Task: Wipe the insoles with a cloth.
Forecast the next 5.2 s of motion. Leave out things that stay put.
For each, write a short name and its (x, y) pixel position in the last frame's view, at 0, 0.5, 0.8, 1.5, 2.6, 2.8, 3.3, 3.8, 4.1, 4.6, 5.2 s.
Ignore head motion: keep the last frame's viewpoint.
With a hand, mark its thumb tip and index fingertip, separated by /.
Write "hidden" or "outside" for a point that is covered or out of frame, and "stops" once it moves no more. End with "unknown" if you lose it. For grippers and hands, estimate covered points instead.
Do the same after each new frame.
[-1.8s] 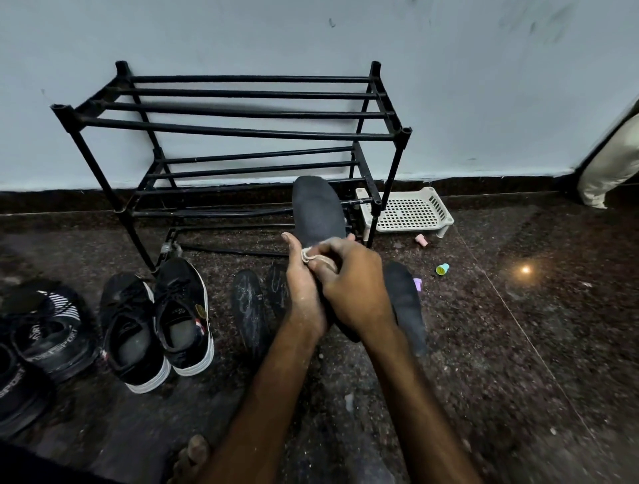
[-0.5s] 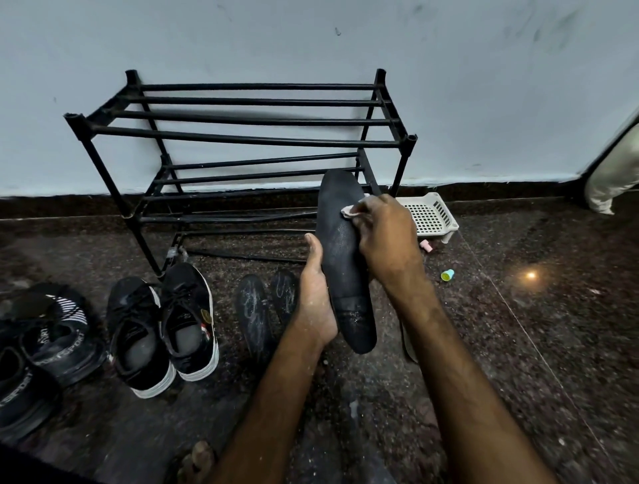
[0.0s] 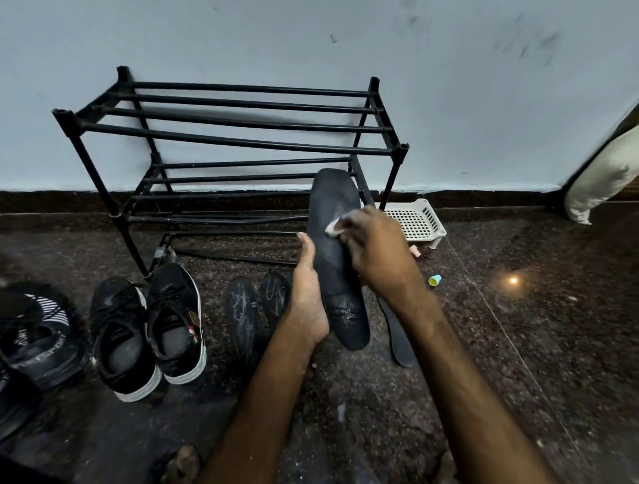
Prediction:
plain dark insole: (336, 259) (343, 268) (328, 269) (326, 266) (336, 257) (340, 273) (325, 263) (336, 264) (331, 257) (332, 251) (324, 250)
small white cloth: (333, 229) (347, 209) (370, 268) (332, 281) (390, 285) (385, 276) (373, 277) (367, 281) (359, 283) (348, 282) (352, 297)
left hand: (306, 231)/(355, 238) (319, 234)/(365, 244) (295, 239)/(337, 243) (300, 247)/(355, 256) (350, 271)/(349, 269) (368, 279)/(365, 278) (355, 273)/(350, 269) (367, 289)/(363, 279) (360, 275)/(354, 277) (356, 263)/(347, 275) (350, 263)/(342, 267)
right hand: (344, 234)/(338, 226) (359, 213)/(355, 206) (369, 263)/(369, 255) (338, 286)/(335, 279) (377, 256)/(380, 280) (391, 257)/(373, 263) (393, 258)/(374, 275) (391, 255)/(382, 291) (368, 274)/(365, 269) (354, 286)/(353, 286) (353, 282)/(352, 286)

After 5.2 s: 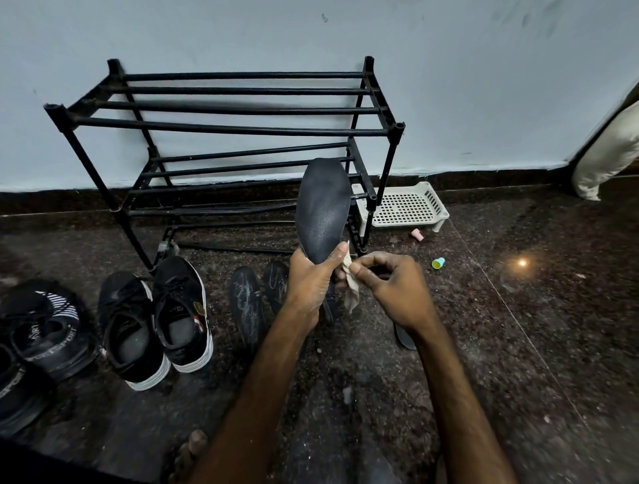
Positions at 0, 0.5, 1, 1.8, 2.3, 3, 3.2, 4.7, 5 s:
plain dark insole: (321, 234) (329, 236) (330, 236) (332, 231) (333, 231) (329, 227) (336, 225) (336, 239) (305, 233)
left hand: (348, 246)/(340, 251) (356, 260)/(342, 251) (350, 266)/(339, 256) (355, 259)/(338, 247) (354, 261)/(336, 242) (345, 259)/(336, 243) (346, 259)/(329, 236) (342, 270)/(331, 245) (337, 249)/(333, 238)
right hand: (351, 265)/(350, 269) (363, 255)/(362, 267) (355, 268)/(356, 270) (361, 261)/(362, 264) (367, 258)/(362, 262) (355, 263)/(358, 273) (363, 260)/(366, 269) (361, 287)/(365, 281) (371, 258)/(374, 268)

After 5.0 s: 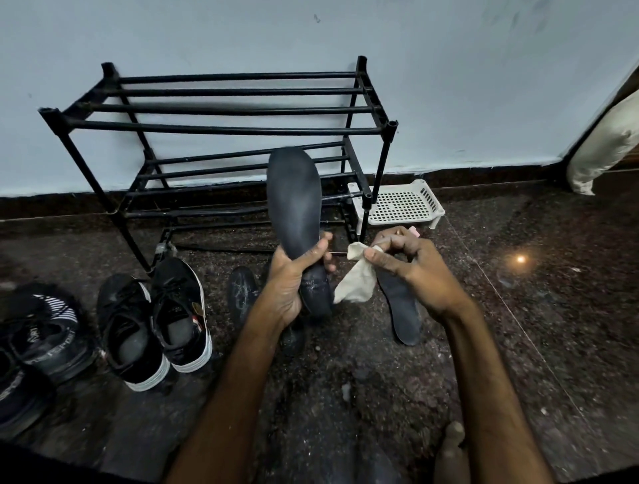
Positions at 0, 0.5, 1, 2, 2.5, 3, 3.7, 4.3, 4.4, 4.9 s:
plain dark insole: (301, 232) (335, 219) (312, 205) (299, 196) (311, 210) (315, 225) (309, 219) (312, 234) (310, 235) (308, 228)
small white cloth: (357, 274) (358, 272) (355, 267) (345, 255) (356, 241) (356, 244) (355, 246) (341, 262) (341, 263) (343, 268)
left hand: (332, 246)/(328, 236) (357, 257)/(347, 245) (342, 232)/(334, 229) (337, 232)/(332, 221) (352, 252)/(324, 217) (337, 247)/(325, 235) (319, 253)/(311, 228) (328, 258)/(335, 248) (326, 259)/(330, 249) (325, 260)/(327, 244)
right hand: (365, 255)/(369, 264) (373, 250)/(369, 252) (366, 260)/(367, 264) (388, 224)/(361, 252) (358, 252)/(375, 219) (381, 246)/(391, 223) (379, 247)/(382, 231) (353, 269)/(364, 260) (354, 273)/(364, 260) (390, 268)/(384, 251)

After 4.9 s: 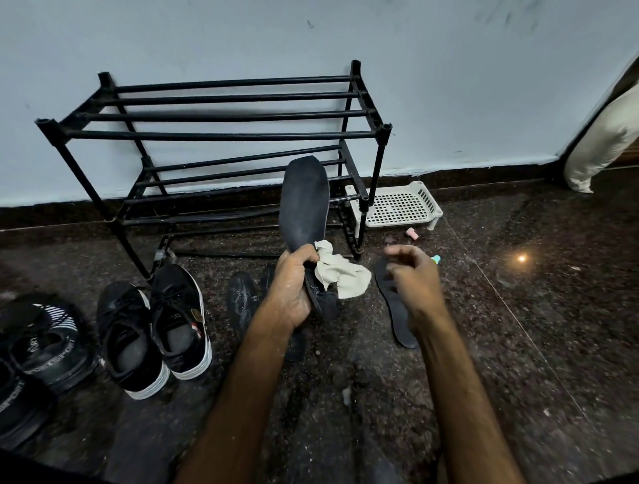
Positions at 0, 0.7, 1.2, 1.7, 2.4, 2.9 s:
plain dark insole: (305, 232) (321, 253) (344, 271) (315, 251) (295, 236) (285, 221)
small white cloth: (340, 271) (370, 261) (344, 234) (332, 315) (324, 266) (323, 292)
left hand: (321, 263)/(323, 248) (324, 248)/(343, 260) (329, 248)/(358, 252) (284, 240)/(324, 231) (268, 232)/(310, 219) (252, 222)/(303, 206)
right hand: (387, 271)/(380, 253) (378, 250)/(379, 251) (348, 246)/(346, 237) (349, 328)/(341, 321) (329, 279)/(326, 275) (315, 283)/(320, 280)

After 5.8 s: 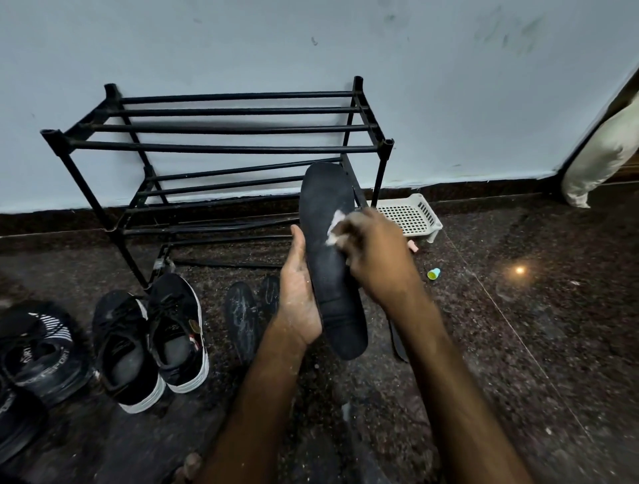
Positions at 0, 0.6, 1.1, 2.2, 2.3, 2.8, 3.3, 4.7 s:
plain dark insole: (332, 261) (337, 282) (328, 291) (321, 323) (327, 329) (359, 318) (368, 320) (368, 320)
small white cloth: (335, 229) (382, 181) (389, 253) (367, 273) (375, 277) (397, 308) (353, 321) (312, 294)
black insole with white streaks: (269, 299) (269, 299) (269, 299) (269, 299) (269, 299) (269, 299) (294, 295) (239, 286)
left hand: (301, 230)/(327, 238) (312, 243)/(362, 247) (302, 257)/(345, 259) (301, 292)/(320, 298) (307, 295)/(328, 303) (347, 301)/(352, 302) (267, 303)/(257, 312) (247, 239)/(263, 240)
right hand: (340, 242)/(335, 236) (391, 192)/(386, 175) (392, 255)/(393, 241) (375, 265)/(377, 261) (383, 268)/(385, 265) (406, 302)/(407, 299) (363, 309)/(361, 311) (309, 278)/(305, 279)

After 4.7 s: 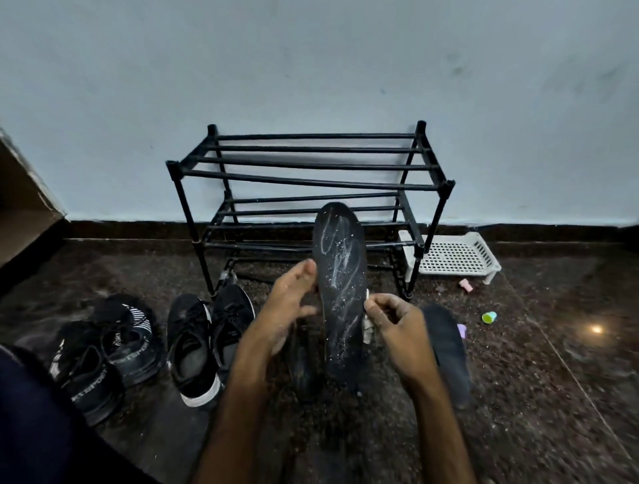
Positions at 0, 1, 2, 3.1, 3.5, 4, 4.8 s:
small white cloth: (367, 317) (365, 215) (327, 302) (348, 308) (348, 321) (347, 274) (337, 309)
black insole with white streaks: (341, 294) (333, 310) (316, 297) (310, 296) (303, 294) (286, 294) (341, 317)
left hand: (317, 260)/(326, 263) (304, 241)/(363, 249) (266, 238)/(321, 232) (273, 233)/(329, 230) (265, 231)/(320, 228) (235, 242)/(285, 228) (322, 252)/(378, 265)
right hand: (366, 302)/(362, 303) (375, 226)/(370, 207) (341, 309)/(325, 301) (361, 302)/(348, 294) (357, 311)/(345, 306) (357, 285)/(350, 274) (341, 299)/(333, 288)

